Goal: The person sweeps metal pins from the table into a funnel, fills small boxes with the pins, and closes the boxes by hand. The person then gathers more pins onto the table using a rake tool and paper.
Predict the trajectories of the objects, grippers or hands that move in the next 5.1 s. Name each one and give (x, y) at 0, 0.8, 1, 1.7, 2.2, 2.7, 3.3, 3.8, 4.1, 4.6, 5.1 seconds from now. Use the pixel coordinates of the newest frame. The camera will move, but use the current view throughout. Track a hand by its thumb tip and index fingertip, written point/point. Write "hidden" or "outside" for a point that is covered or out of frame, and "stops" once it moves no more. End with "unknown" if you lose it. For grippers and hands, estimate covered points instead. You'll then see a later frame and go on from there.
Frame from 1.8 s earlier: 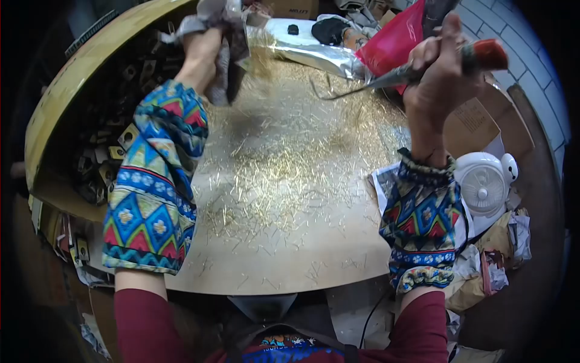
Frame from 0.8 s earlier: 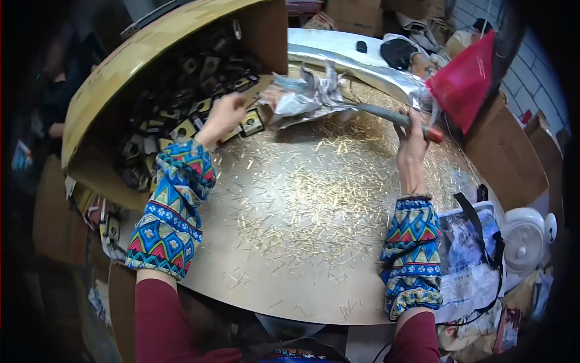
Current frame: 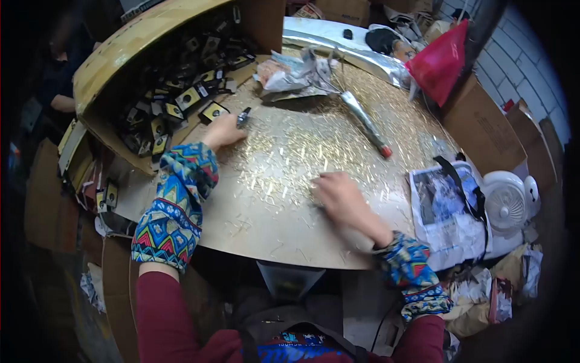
small black and yellow box: (241, 119) (221, 193) (234, 284) (280, 313) (278, 308) (273, 310) (279, 298) (287, 288) (286, 288) (277, 281) (277, 288)
left hand: (247, 133)/(235, 125) (229, 207)/(219, 173) (227, 270)/(233, 264) (282, 304)/(282, 295) (291, 314)/(276, 297) (287, 317)/(273, 292) (292, 303)/(276, 278) (296, 298)/(276, 266) (296, 295)/(279, 269) (295, 293)/(271, 265) (293, 294)/(272, 267)
right hand: (317, 191)/(314, 177) (320, 233)/(314, 215) (311, 232)/(311, 209) (304, 295)/(293, 284) (288, 319)/(277, 308) (285, 308)/(282, 300) (288, 298)/(289, 288) (304, 278)/(303, 271) (294, 284)/(294, 275) (300, 286)/(298, 278) (287, 290)/(286, 281)

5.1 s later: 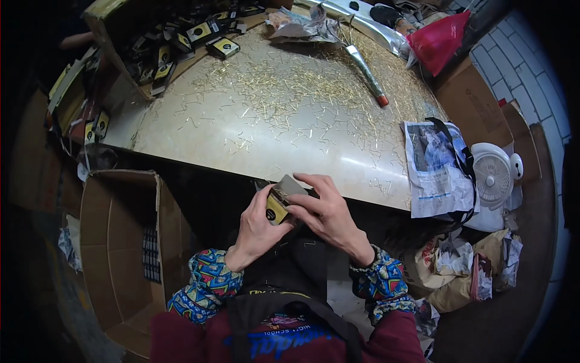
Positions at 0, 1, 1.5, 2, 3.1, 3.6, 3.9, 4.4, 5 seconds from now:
large yellow-taped cardboard carton: (168, 36) (168, 36) (168, 36) (168, 36) (168, 36) outside (170, 4) (189, 14) (189, 14)
small black and yellow box: (279, 206) (282, 206) (277, 205) (274, 207) (113, 113) stops
small black and yellow box: hidden hidden hidden hidden hidden hidden (161, 103) (187, 134) (237, 195)
pile of gold metal pins: (305, 87) (305, 87) (305, 87) (305, 87) (305, 87) (305, 87) (305, 87) (316, 90) (332, 95)
left hand: (294, 218)/(274, 185) (290, 219)/(274, 183) (288, 212)/(268, 182) (281, 214)/(266, 193) (112, 103)/(87, 104) (129, 82)/(128, 92) (131, 91)/(126, 90) (165, 139)/(196, 115) (226, 169)/(240, 164)
right hand: (292, 204)/(293, 192) (301, 192)/(302, 185) (287, 209)/(286, 198) (283, 210)/(282, 201) (297, 206)/(291, 196) (289, 219)/(281, 209) (282, 216)/(269, 204) (268, 129)/(267, 111) (340, 153)/(345, 134)

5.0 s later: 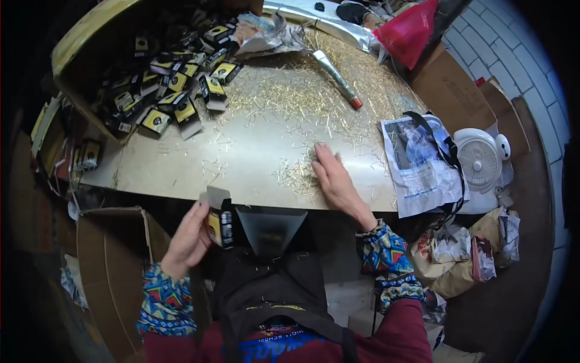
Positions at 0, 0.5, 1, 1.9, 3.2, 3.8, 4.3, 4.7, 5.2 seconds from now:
small black and yellow box: (220, 222) (264, 268) (268, 263) (267, 250) (263, 232) (265, 235) (264, 233) (257, 231) (288, 177)
pile of gold metal pins: (304, 104) (291, 99) (294, 95) stops
left hand: (204, 201)/(218, 193) (266, 260)/(265, 252) (273, 268)/(264, 253) (277, 265)/(252, 226) (273, 245)/(255, 208) (274, 245)/(255, 210) (268, 239)/(252, 218) (263, 232)/(249, 221) (262, 194)/(250, 175)
right hand: (316, 166)/(320, 146) (260, 206)/(269, 180) (289, 239)/(274, 232) (279, 241)/(276, 235) (269, 236)/(268, 219) (273, 237)/(270, 221) (267, 233)/(266, 222) (263, 239)/(259, 229) (301, 179)/(302, 161)

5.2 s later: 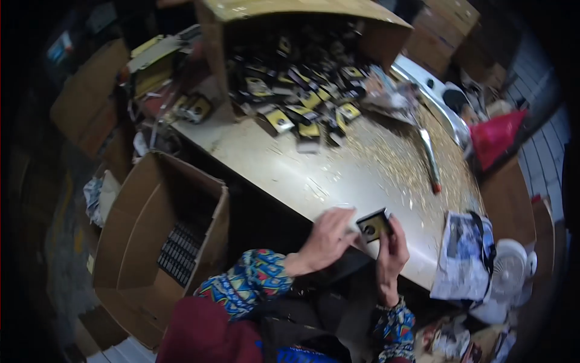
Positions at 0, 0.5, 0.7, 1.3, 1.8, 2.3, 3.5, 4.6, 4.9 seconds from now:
small black and yellow box: (373, 226) (190, 121) (198, 119) stops
small black and yellow box: (308, 135) (308, 135) (308, 135) (320, 163) (288, 241) (301, 290) (300, 283) (319, 265) (319, 260)
pile of gold metal pins: (394, 159) (394, 159) (394, 159) (406, 168) (404, 169) (399, 167) stops
left hand: (353, 230)/(352, 211) (231, 116)/(231, 102) (298, 130)/(301, 125) (307, 166)/(322, 144) (288, 219)/(298, 217) (310, 283)/(311, 275) (304, 298)/(302, 263) (325, 275)/(320, 245) (324, 268)/(320, 241)
right hand: (383, 232)/(392, 218) (371, 220)/(373, 207) (383, 176)/(385, 168) (398, 223)/(402, 209) (385, 213)/(389, 201) (340, 238)/(352, 219) (308, 294)/(319, 270) (326, 271)/(331, 260) (326, 267)/(327, 258)

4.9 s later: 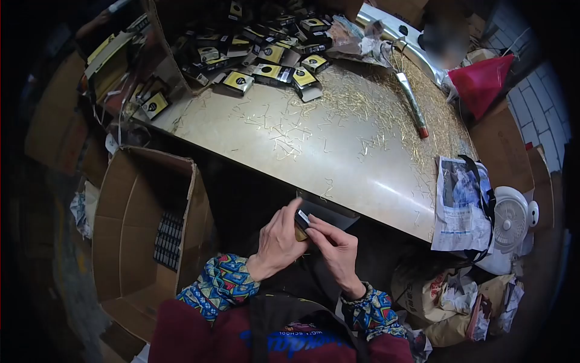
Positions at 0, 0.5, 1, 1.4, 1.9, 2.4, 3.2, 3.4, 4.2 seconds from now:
small black and yellow box: (302, 224) (299, 224) (154, 106) (165, 99) stops
small black and yellow box: (237, 83) (237, 83) (237, 83) (232, 75) (273, 108) (290, 110) (274, 244) (291, 260) (297, 253)
left hand: (309, 232)/(298, 202) (305, 229)/(296, 210) (191, 107)/(174, 84) (232, 92)/(257, 77) (277, 121)/(274, 100) (299, 120)/(298, 106) (276, 234)/(278, 229) (295, 251)/(300, 245) (304, 265)/(294, 242)
right hand: (310, 231)/(310, 221) (308, 230)/(309, 221) (326, 223)/(324, 211) (316, 131)/(320, 111) (383, 166)/(390, 149) (342, 164)/(342, 145) (316, 164)/(319, 145) (313, 194)/(318, 173) (309, 257)/(303, 239)

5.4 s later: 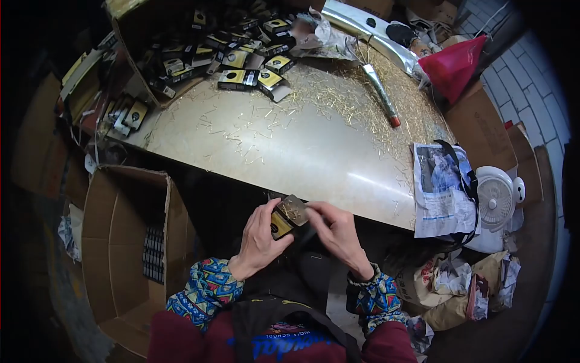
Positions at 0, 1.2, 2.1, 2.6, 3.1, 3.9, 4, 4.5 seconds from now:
small black and yellow box: (285, 219) (282, 209) (280, 215) (294, 209) (329, 176) (169, 127) (131, 117) (138, 121)
pile of gold metal pins: (353, 100) (353, 100) (353, 100) (353, 100) (353, 100) (353, 100) (353, 100) (362, 108)
left hand: (290, 235)/(276, 199) (291, 222)/(274, 184) (287, 222)/(274, 198) (300, 216)/(286, 186) (310, 207)/(304, 179) (168, 136)/(153, 118) (153, 125)/(139, 102) (243, 97)/(240, 74)
right hand: (308, 213)/(307, 205) (298, 217)/(300, 198) (289, 217)/(289, 206) (302, 211)/(302, 203) (340, 176)/(341, 165) (314, 176)/(311, 159) (331, 156)/(330, 142) (351, 152)/(352, 140)

